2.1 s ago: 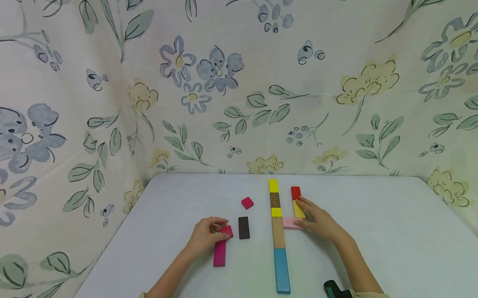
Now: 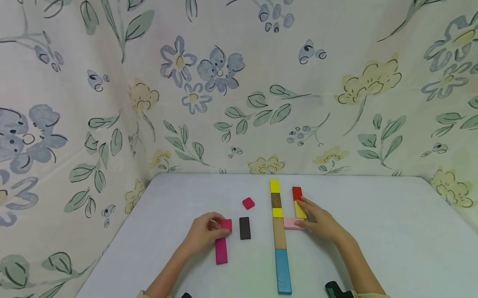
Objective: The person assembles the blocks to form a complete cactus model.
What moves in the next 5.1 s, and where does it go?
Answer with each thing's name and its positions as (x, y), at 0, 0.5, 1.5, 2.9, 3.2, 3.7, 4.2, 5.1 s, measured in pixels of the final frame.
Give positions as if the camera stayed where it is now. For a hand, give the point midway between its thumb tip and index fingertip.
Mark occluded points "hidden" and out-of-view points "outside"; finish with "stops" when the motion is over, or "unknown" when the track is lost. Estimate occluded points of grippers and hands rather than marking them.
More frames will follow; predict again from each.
small pink square block: (226, 224) (230, 213) (254, 182) (271, 172) (273, 173) stops
left hand: (226, 228) (230, 215) (254, 183) (272, 174) (273, 174) (273, 175) (272, 174) (270, 172)

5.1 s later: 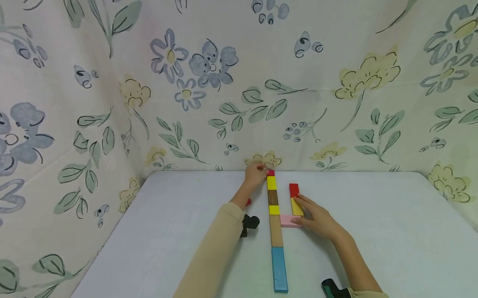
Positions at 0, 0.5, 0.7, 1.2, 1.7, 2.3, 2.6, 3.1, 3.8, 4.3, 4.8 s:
dark brown rectangular block: (243, 231) (243, 231) (243, 231) (243, 231) (243, 231) (240, 226) (239, 227) (240, 230) (245, 214) (249, 207) (255, 203)
small pink square block: (249, 202) (249, 202) (249, 202) (249, 202) (249, 202) (249, 202) (249, 202) (249, 202) (249, 202) (247, 196) (250, 192)
left hand: (267, 169) (261, 165) (258, 167) (246, 184) (237, 211) (241, 228) (241, 229) (240, 231) (246, 216) (251, 208) (256, 204)

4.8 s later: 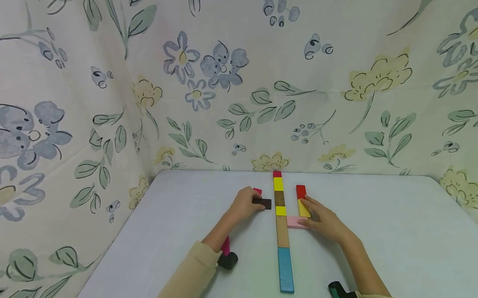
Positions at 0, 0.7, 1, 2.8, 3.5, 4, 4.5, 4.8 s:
magenta rectangular block: (226, 246) (226, 246) (226, 246) (226, 246) (222, 246) (226, 234) (240, 218) (244, 210)
left hand: (263, 204) (267, 204) (266, 203) (223, 244) (224, 249) (228, 235) (241, 218) (246, 210)

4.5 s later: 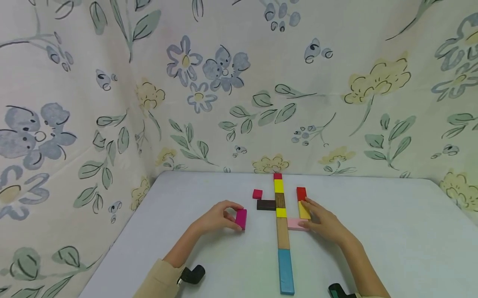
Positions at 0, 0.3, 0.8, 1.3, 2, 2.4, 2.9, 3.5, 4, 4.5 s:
magenta rectangular block: (240, 219) (245, 212) (249, 202) (252, 194) (257, 191) stops
small pink square block: (257, 194) (257, 194) (257, 194) (261, 189) (265, 187) stops
left hand: (242, 219) (247, 212) (251, 203) (253, 194) (257, 188) (256, 189) (257, 191) (257, 191) (261, 187) (267, 187)

